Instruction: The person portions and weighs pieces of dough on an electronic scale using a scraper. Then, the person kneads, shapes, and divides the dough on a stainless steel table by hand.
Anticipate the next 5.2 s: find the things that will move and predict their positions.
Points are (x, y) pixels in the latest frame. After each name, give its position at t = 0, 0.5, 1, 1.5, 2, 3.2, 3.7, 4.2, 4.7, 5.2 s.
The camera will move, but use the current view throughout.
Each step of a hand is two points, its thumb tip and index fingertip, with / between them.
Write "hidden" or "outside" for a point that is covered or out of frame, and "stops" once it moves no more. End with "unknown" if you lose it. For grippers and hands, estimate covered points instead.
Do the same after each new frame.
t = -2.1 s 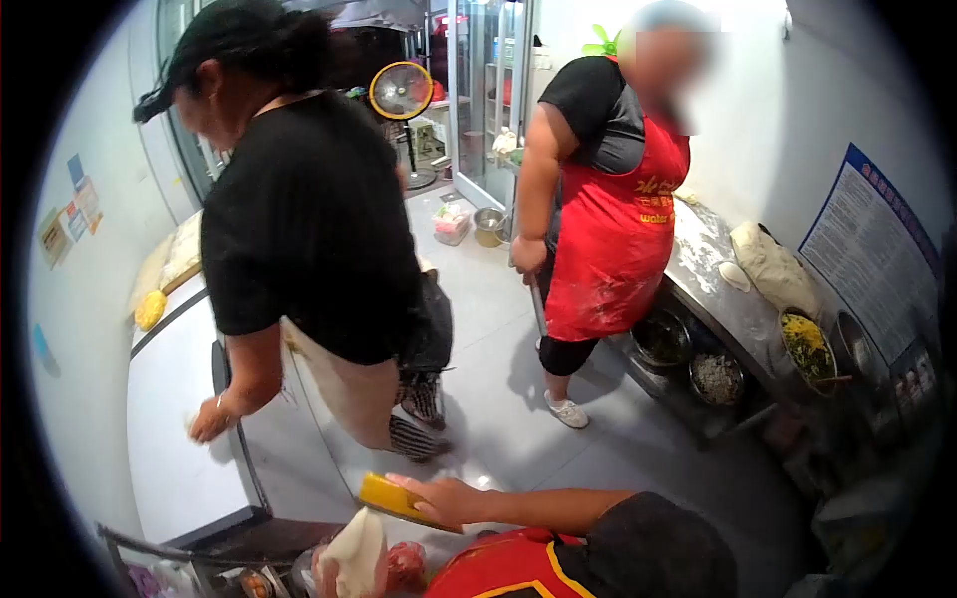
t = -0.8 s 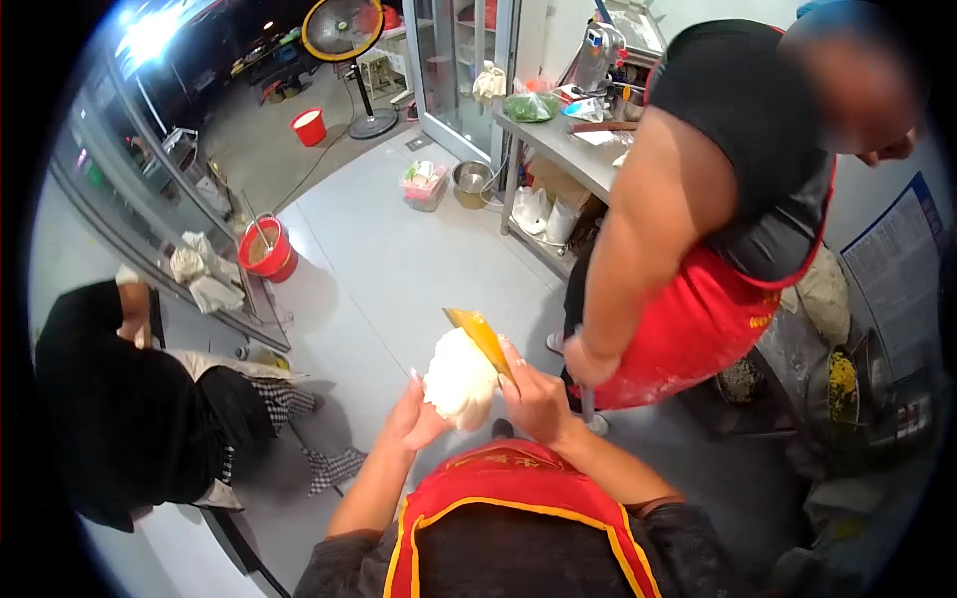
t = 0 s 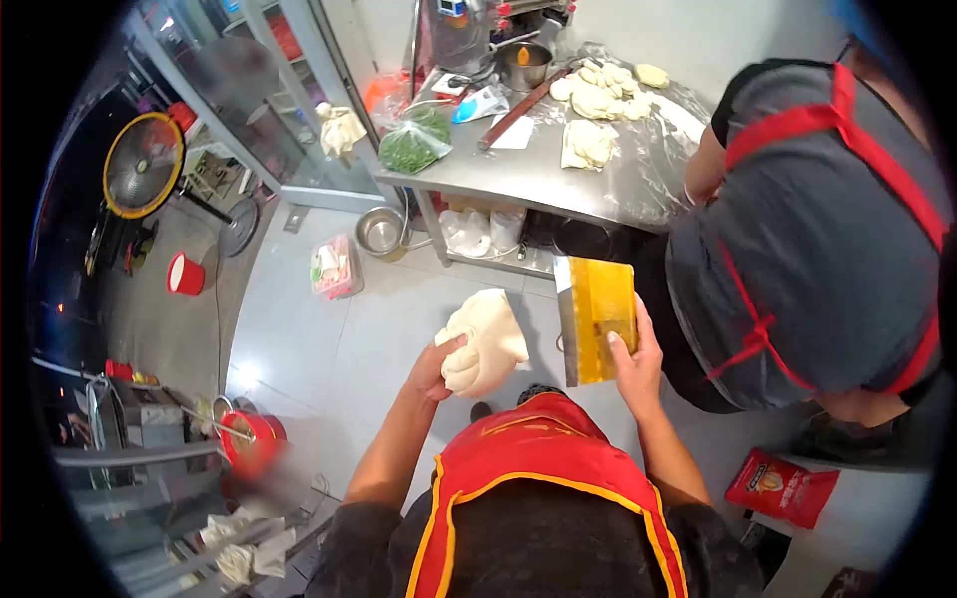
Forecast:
yellow dough scraper: (595, 320) (626, 232) (640, 177) (615, 145) (634, 171) (598, 107) (643, 142) (643, 176) (636, 286) (611, 499)
oblong lump of dough: (481, 342) (532, 174) (564, 106) (558, 107) (558, 107) (558, 107) (561, 112) (545, 117) stops
squarish folded lump of dough: (589, 145) (589, 145) (589, 145) (589, 134) (614, 131) (615, 96) (615, 96) (640, 139) (634, 113) (643, 391)
left hand: (464, 337)/(480, 320) (532, 165)/(530, 151) (559, 116)/(565, 100) (591, 147)/(566, 125) (605, 148)/(606, 129) (566, 152)/(571, 136) (554, 118)/(564, 104) (617, 175)/(632, 149) (616, 147)/(623, 143) (646, 398)/(645, 391)
right hand: (616, 336)/(635, 296) (637, 245)/(653, 218) (648, 190)/(666, 175) (617, 150)/(627, 148) (641, 176)/(652, 173) (605, 131)/(613, 103) (646, 157)/(668, 139) (626, 196)/(649, 190) (608, 302)/(650, 292) (583, 507)/(617, 520)

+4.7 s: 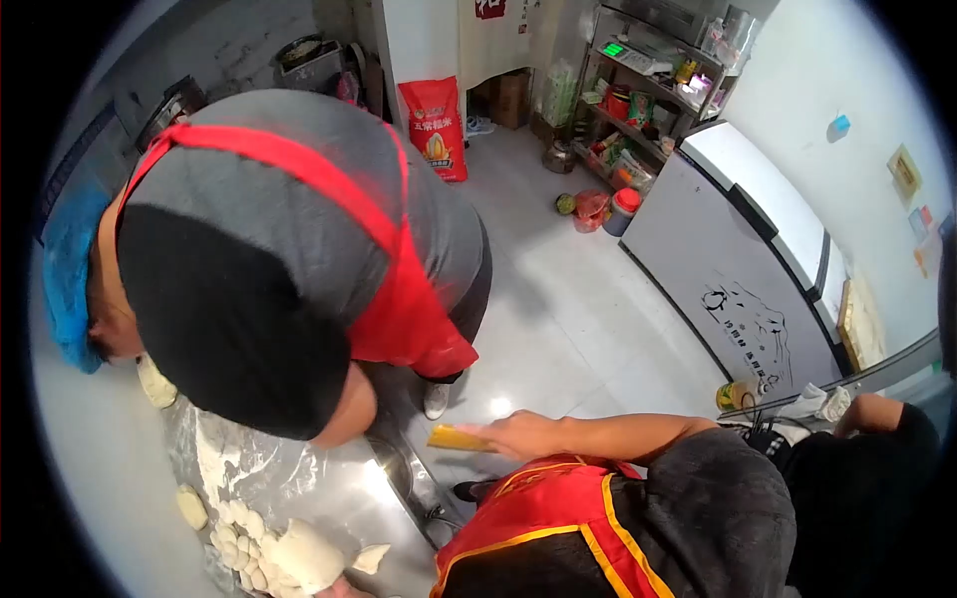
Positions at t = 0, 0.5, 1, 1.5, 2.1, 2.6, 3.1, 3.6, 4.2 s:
yellow dough scraper: (461, 438) (618, 307) (661, 249) (656, 249) (641, 129) (644, 113) (651, 78) stops
squarish folded lump of dough: (307, 555) (541, 362) (578, 158) (581, 83) (628, 41) (637, 40) stops
left hand: (345, 543)/(332, 538) (529, 349)/(526, 356) (563, 152)/(578, 155) (572, 77)/(585, 84) (629, 40)/(630, 34) (636, 38)/(635, 35) (625, 41)/(624, 41) (625, 29)/(627, 29) (635, 30)/(633, 28)
right hand: (494, 448)/(458, 424) (637, 320)/(626, 287) (667, 253)/(669, 230) (660, 248)/(664, 245) (644, 132)/(656, 127) (645, 115)/(657, 112) (652, 80)/(662, 76) stops

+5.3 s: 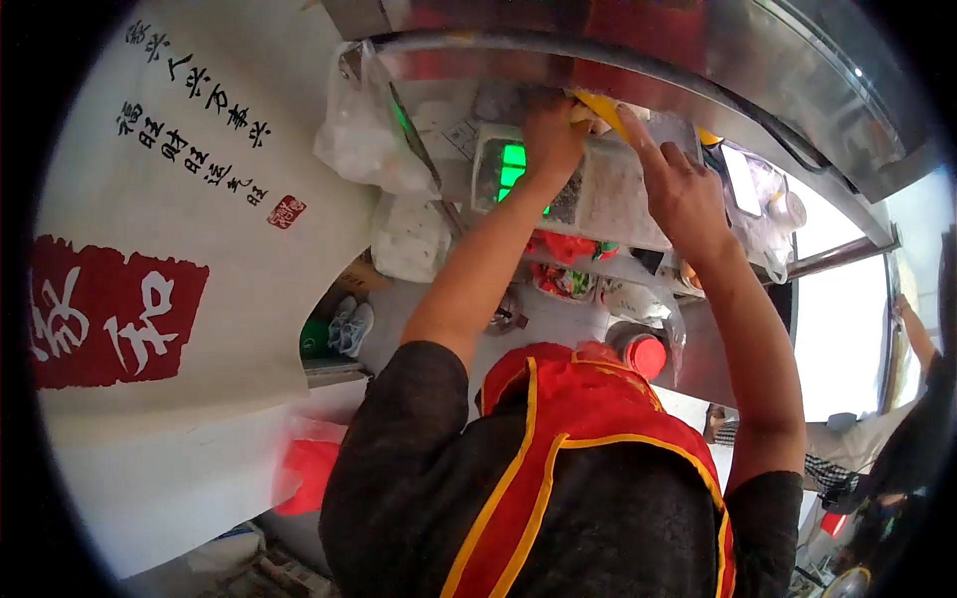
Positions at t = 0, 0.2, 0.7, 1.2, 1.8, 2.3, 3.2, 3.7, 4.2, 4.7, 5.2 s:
yellow dough scraper: (601, 111) (599, 107) (623, 174) (712, 305) (711, 339) (706, 419) outside outside outside outside outside
squarish folded lump of dough: (610, 120) (610, 120) (610, 120) (610, 120) (613, 109) (615, 102) outside outside outside outside outside
small scrap of dough: hidden hidden (479, 127) (523, 89) hidden hidden hidden hidden hidden hidden hidden
left hand: (586, 121)/(578, 108) (590, 119)/(581, 111) (487, 134)/(481, 117) (530, 74)/(527, 68) (658, 110)/(646, 77) (610, 53)/(617, 58) outside outside outside outside outside
right hand: (658, 169)/(627, 113) (650, 152)/(617, 95) (680, 236)/(656, 186) (724, 339)/(746, 300) (709, 375)/(736, 342) (691, 459)/(726, 435) outside outside outside outside outside

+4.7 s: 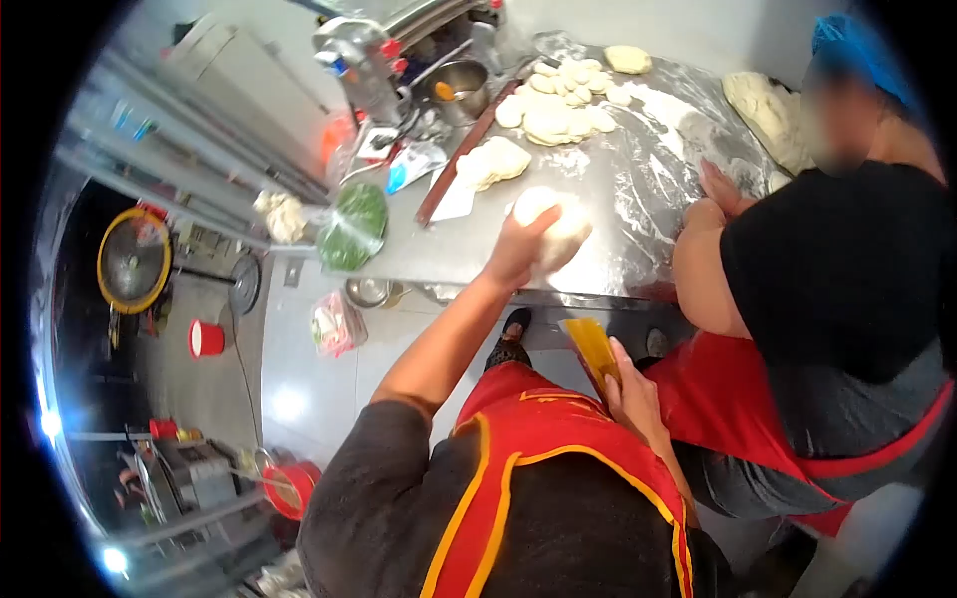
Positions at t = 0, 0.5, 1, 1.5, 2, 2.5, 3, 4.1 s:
yellow dough scraper: (592, 356) (593, 264) (597, 255) (617, 267) (614, 274) (601, 347) (574, 409) (624, 72)
squarish folded lump of dough: (553, 227) (599, 195) stops
rounded lump of dough: (628, 58) (628, 58) (628, 58) (637, 59) (619, 55) outside (440, 140) (480, 144)
small wedge of dough: (526, 223) (526, 221) (572, 74) hidden hidden hidden hidden hidden
left hand: (562, 214)/(565, 202) (534, 238)/(543, 202) (582, 73)/(580, 75) (645, 62)/(630, 35) (620, 40)/(616, 34) outside (488, 126)/(478, 100) (467, 115)/(482, 114)
right hand: (611, 379)/(617, 339) (608, 288)/(623, 251) (608, 281)/(629, 249) (611, 288)/(646, 275) (614, 289)/(642, 280) (596, 373)/(630, 359) (571, 434)/(597, 430) (645, 74)/(638, 69)

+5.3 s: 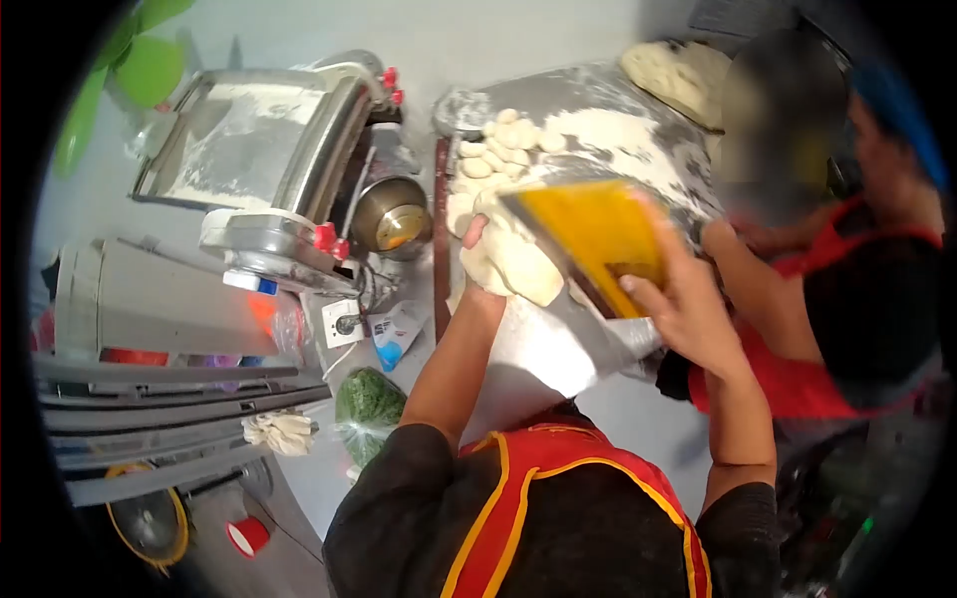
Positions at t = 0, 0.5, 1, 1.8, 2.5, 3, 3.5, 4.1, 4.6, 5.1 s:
yellow dough scraper: (591, 244) (741, 517) (785, 577) (858, 535) (852, 563) stops
rounded lump of dough: (511, 256) (682, 431) (772, 512) (864, 501) (879, 533) (865, 550) stops
left hand: (478, 216)/(515, 187) (713, 433)/(744, 435) (802, 513)/(809, 520) (879, 495)/(875, 505) (886, 529)/(882, 535) unknown
right hand: (632, 278)/(641, 193) (737, 543)/(778, 507) (770, 593)/(799, 581) (851, 542)/(859, 544) (853, 561)/(847, 572) (860, 555)/(853, 567) stops

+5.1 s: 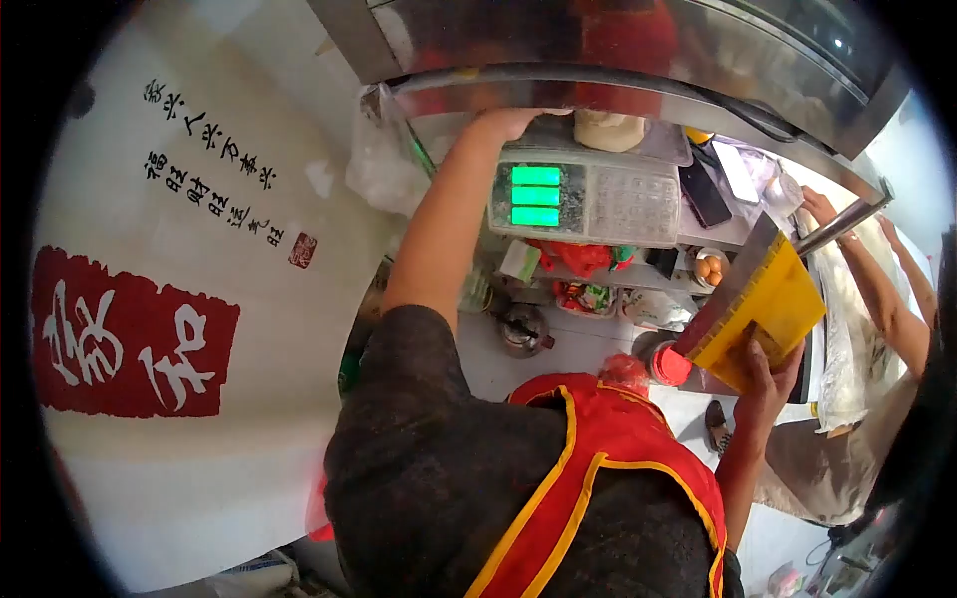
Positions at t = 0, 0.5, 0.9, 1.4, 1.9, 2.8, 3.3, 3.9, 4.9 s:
yellow dough scraper: (751, 305) (713, 249) (630, 148) (599, 127) (622, 180) (725, 303) (739, 297) (602, 143) (716, 312)
small scrap of dough: hidden hidden hidden (594, 154) (494, 242) hidden hidden hidden hidden
left hand: (564, 108)/(564, 85) (619, 139)/(620, 115) (600, 147)/(592, 130) (593, 178)/(591, 164) (479, 223)/(489, 223) (642, 175)/(609, 124) (576, 127)/(564, 125) (575, 152)/(567, 149) (613, 133)/(594, 121)
right hand: (758, 342)/(785, 315) (723, 292)/(757, 243) (673, 210)/(652, 144) (637, 160)/(612, 111) (677, 236)/(644, 181) (736, 338)/(753, 295) (748, 335)/(773, 293) (648, 189)/(621, 122) (728, 346)/(754, 291)

